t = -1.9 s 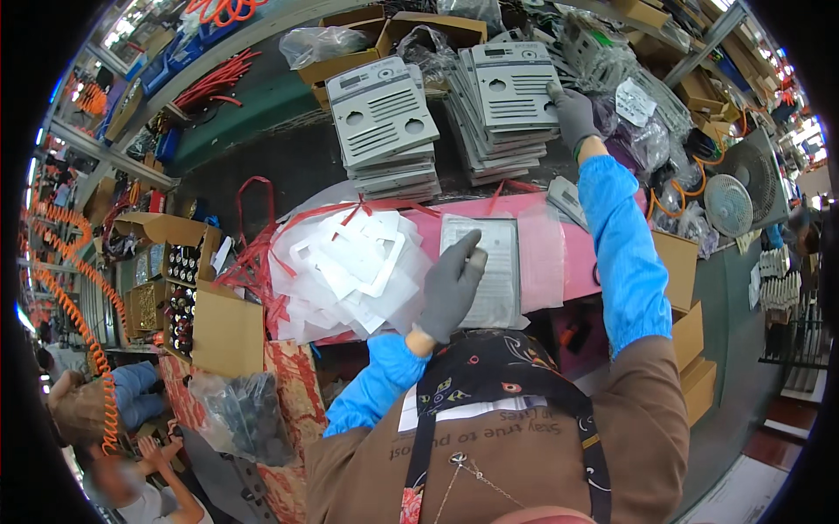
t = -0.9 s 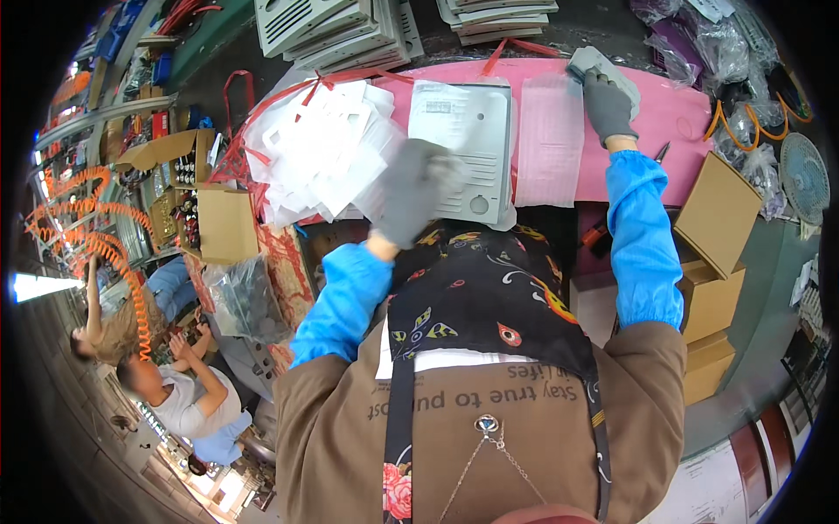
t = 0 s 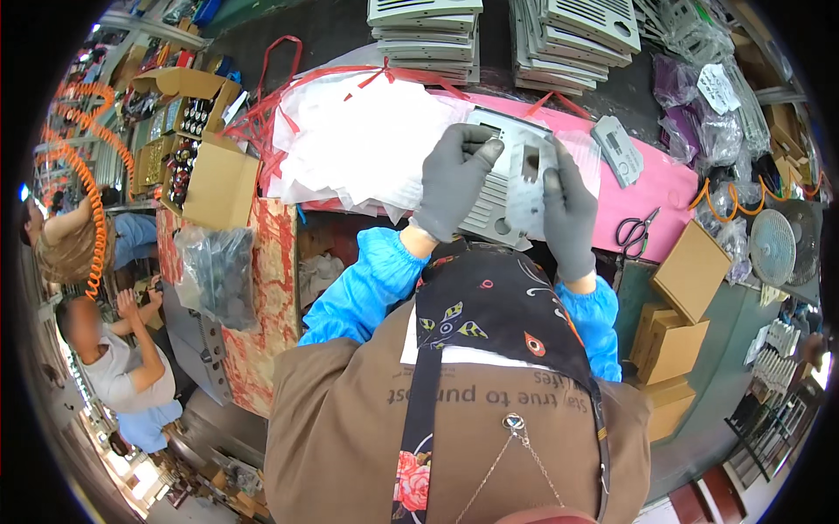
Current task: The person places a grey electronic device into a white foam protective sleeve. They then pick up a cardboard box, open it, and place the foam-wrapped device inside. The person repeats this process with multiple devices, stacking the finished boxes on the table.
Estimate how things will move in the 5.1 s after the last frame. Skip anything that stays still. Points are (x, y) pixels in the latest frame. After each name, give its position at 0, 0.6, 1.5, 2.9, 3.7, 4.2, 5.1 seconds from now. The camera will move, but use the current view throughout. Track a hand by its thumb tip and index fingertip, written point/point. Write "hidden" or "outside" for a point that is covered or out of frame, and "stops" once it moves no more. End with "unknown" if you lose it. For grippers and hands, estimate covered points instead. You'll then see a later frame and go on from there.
grey printed faceplate sticker: (528, 183) (479, 183) (461, 112) (467, 174) (509, 142) (509, 133) (510, 134)
left hand: (502, 155)/(494, 147) (498, 161)/(496, 161) (439, 142)/(444, 145) (457, 181)/(452, 196) (468, 138)/(462, 148) (470, 132)/(465, 142) (470, 131)/(465, 140)
right hand: (548, 175)/(551, 144) (508, 180)/(504, 143) (517, 112)/(524, 118) (471, 219)/(469, 210) (545, 174)/(550, 179) (542, 161)/(547, 170) (542, 161)/(545, 172)

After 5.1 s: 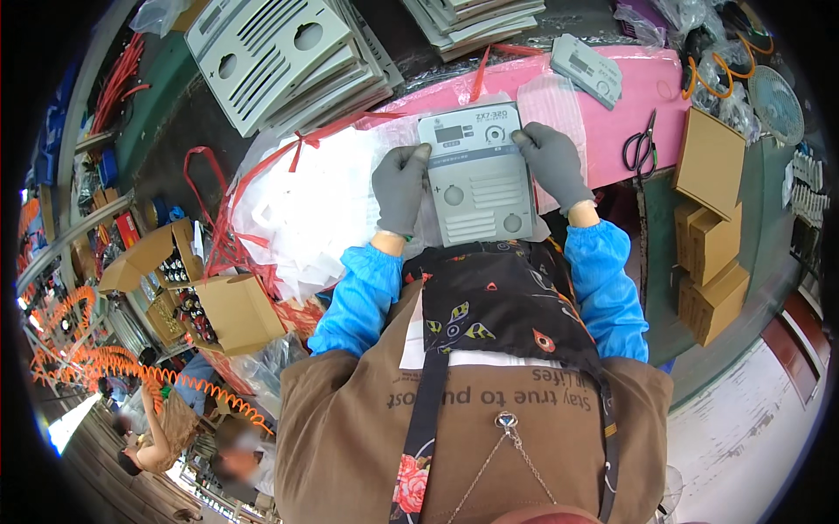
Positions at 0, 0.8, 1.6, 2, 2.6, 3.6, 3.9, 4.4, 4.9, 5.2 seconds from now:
grey vented metal panel: (477, 176) (477, 176) (477, 176) (477, 176) (477, 176) (477, 176) (477, 176) (477, 176) (486, 176) (492, 133)
grey printed faceplate sticker: (471, 136) (461, 131) (460, 126) (469, 132) (470, 134) (470, 132) (469, 133) (447, 121) (471, 125) (466, 93)
left hand: (425, 147)/(426, 155) (411, 145)/(414, 157) (411, 144)/(412, 154) (422, 144)/(423, 153) (425, 144)/(425, 153) (425, 144)/(422, 152) (422, 146)/(418, 155) (414, 136)/(382, 142) (434, 167)/(424, 157) (415, 160)/(431, 159)
right hand: (516, 135)/(524, 141) (500, 136)/(504, 139) (504, 135)/(504, 136) (514, 136)/(518, 138) (517, 135)/(522, 140) (518, 134)/(522, 138) (514, 137)/(517, 138) (496, 129)/(496, 129) (504, 156)/(519, 157) (534, 182)/(537, 148)

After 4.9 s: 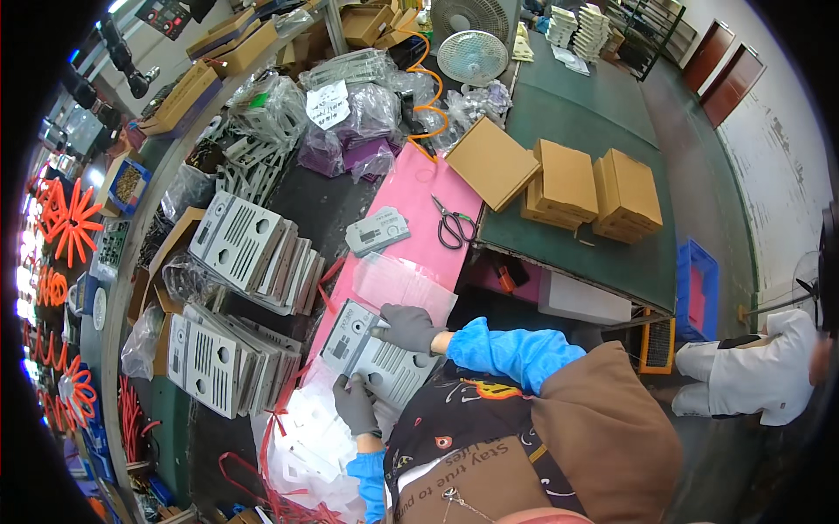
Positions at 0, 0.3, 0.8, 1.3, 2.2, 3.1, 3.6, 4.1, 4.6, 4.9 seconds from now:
grey vented metal panel: (380, 354) (330, 336) hidden hidden hidden hidden hidden hidden hidden hidden
grey vented metal panel: hidden (398, 368) (374, 359) stops
grey printed faceplate sticker: (349, 335) (309, 328) hidden hidden hidden hidden hidden hidden hidden hidden
grey printed faceplate sticker: (378, 231) (378, 231) (378, 231) (374, 231) (373, 358) (380, 318) (372, 318) (389, 322) (399, 319) (406, 318)
white sticker backing paper: hidden hidden hidden hidden hidden (369, 336) (359, 351) (338, 346) hidden hidden
left hand: (355, 376)/(350, 375) (328, 381)/(340, 373) (354, 379)/(349, 366) (363, 382)/(345, 376) (362, 353)/(359, 354) (365, 359)/(369, 346) (340, 364)/(350, 354) (377, 343)/(375, 338) (359, 345)/(347, 347) (305, 419)/(302, 422)
right hand: (376, 334)/(390, 324) (365, 338)/(360, 318) (408, 293)/(388, 280) (371, 248)/(365, 243) (386, 359)/(359, 341) (396, 301)/(385, 302) (378, 300)/(375, 290) (331, 295)/(336, 281) (333, 326)/(338, 319) (366, 296)/(383, 293)

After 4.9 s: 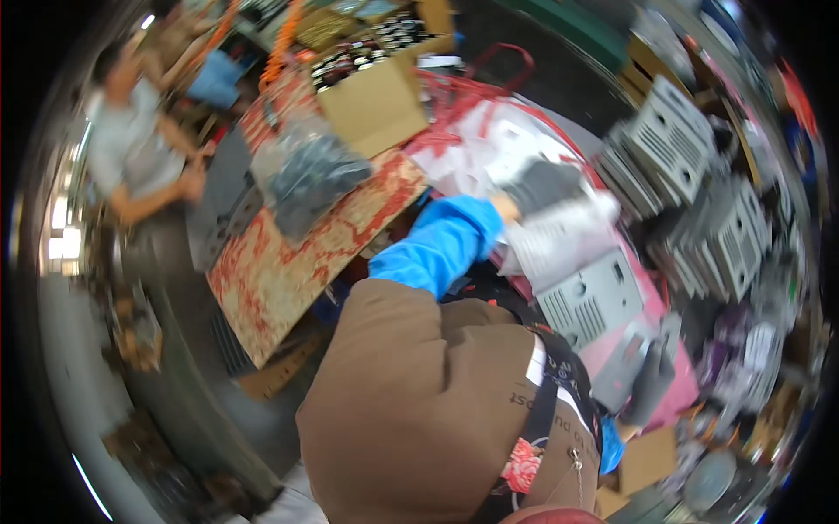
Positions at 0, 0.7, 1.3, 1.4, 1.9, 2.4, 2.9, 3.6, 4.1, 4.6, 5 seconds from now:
grey printed faceplate sticker: (621, 367) (616, 326) (626, 333) (628, 329) (608, 305) (612, 291) (611, 288) (612, 289) (612, 289) (611, 289) (613, 282)
left hand: (577, 199)/(572, 190) (618, 306)/(605, 309) (629, 302)/(620, 305) (627, 299)/(619, 301) (596, 278)/(588, 276) (600, 261)/(591, 260) (597, 259)/(589, 257) (598, 260)/(590, 258) (600, 261)/(591, 260) (598, 263)/(587, 257) (592, 260)/(576, 252)
right hand: (657, 347)/(647, 357) (607, 343)/(619, 338) (629, 387)/(635, 385) (642, 396)/(641, 394) (616, 341)/(612, 345) (621, 322)/(612, 328) (620, 319)/(611, 327) (620, 319)/(611, 328) (620, 320)/(612, 328) (617, 320)/(610, 327) (613, 317)/(606, 327)

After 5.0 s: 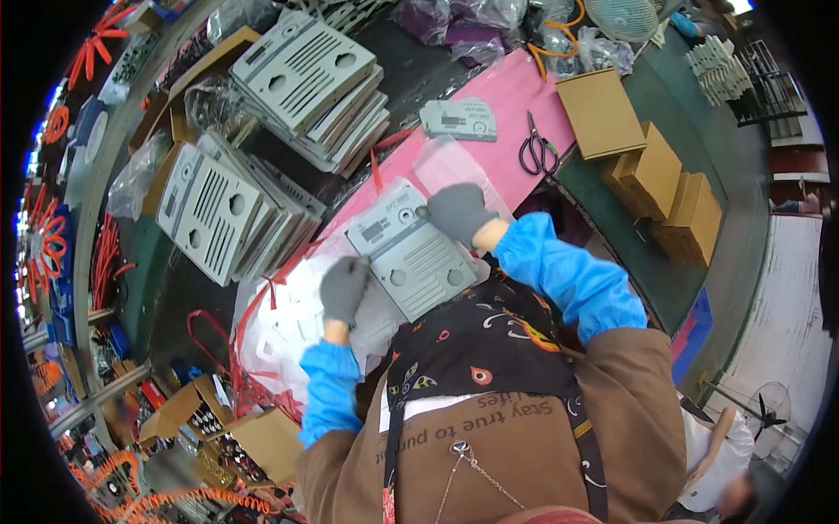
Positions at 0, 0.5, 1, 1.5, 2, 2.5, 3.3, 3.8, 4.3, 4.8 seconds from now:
grey vented metal panel: (412, 252) (419, 247) (530, 216) (359, 100) (302, 57) (325, 78) stops
grey printed faceplate sticker: (387, 221) (395, 215) (475, 232) (331, 48) (283, 32) hidden hidden hidden hidden hidden
thin white foam sheet: hidden hidden (397, 256) (397, 256) (397, 256) (402, 245) (390, 252) (395, 247) (461, 196) (466, 190)
left hand: (367, 259)/(364, 271) (419, 256)/(417, 252) (531, 270)/(553, 238) (353, 218)/(325, 190) (360, 282)/(347, 266) (447, 270)/(443, 251) (439, 293)/(409, 265) (417, 276)/(396, 264) (514, 235)/(512, 197) (507, 222)/(501, 191)
right hand: (426, 214)/(439, 215) (438, 215)/(442, 217) (525, 174)/(496, 161) (422, 77)/(415, 96) (334, 19)/(358, 20) (423, 107)/(431, 102) (453, 268)/(426, 255) (500, 184)/(492, 173) (461, 135)/(446, 117) (465, 139)/(455, 124)

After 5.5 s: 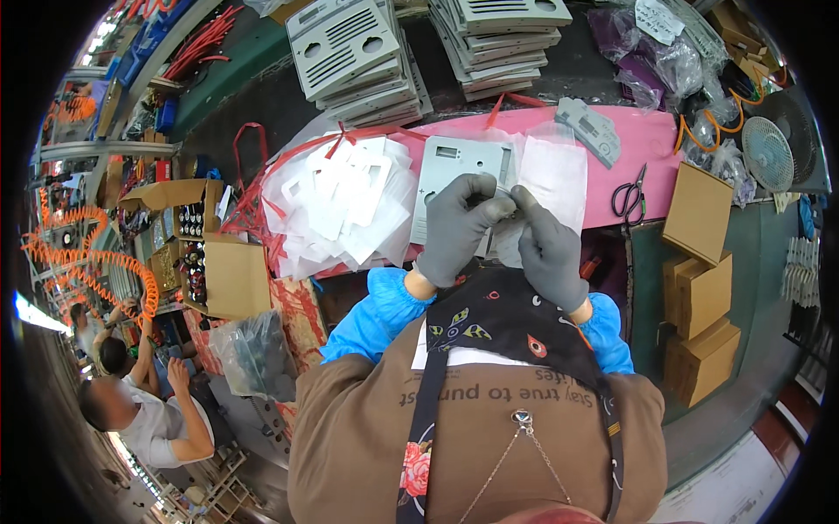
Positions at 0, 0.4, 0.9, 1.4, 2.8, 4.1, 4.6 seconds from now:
grey printed faceplate sticker: (503, 196) (484, 215) (504, 206) (513, 191) (471, 218) (467, 166) (467, 166)
white sticker backing paper: hidden hidden (494, 189) (474, 191) hidden hidden hidden
left hand: (505, 202)/(495, 196) (476, 204)/(472, 203) (486, 202)/(489, 206) (437, 168)/(451, 169) (456, 207)/(458, 214) (427, 162)/(426, 168) (425, 165)/(425, 168)
right hand: (527, 236)/(518, 187) (504, 243)/(489, 194) (526, 178)/(512, 185) (523, 167)/(530, 176) (484, 237)/(482, 224) (497, 176)/(505, 186) (497, 179)/(504, 186)

